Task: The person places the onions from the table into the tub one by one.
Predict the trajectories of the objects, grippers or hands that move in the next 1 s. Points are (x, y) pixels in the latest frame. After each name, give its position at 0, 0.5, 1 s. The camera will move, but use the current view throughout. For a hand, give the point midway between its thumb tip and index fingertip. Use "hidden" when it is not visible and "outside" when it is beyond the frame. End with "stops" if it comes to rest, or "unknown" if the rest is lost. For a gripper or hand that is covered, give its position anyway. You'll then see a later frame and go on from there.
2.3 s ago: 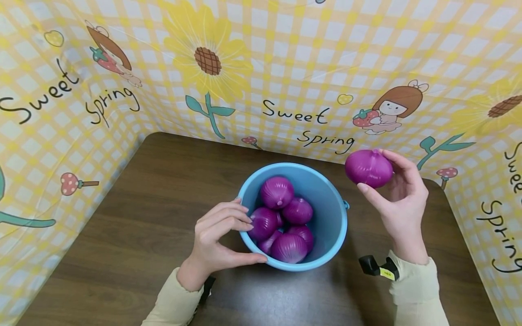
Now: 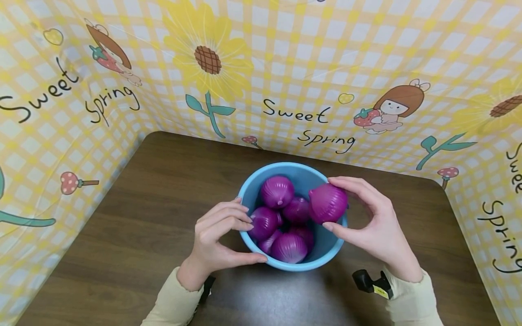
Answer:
purple onion: (328, 204) (312, 225) (312, 225)

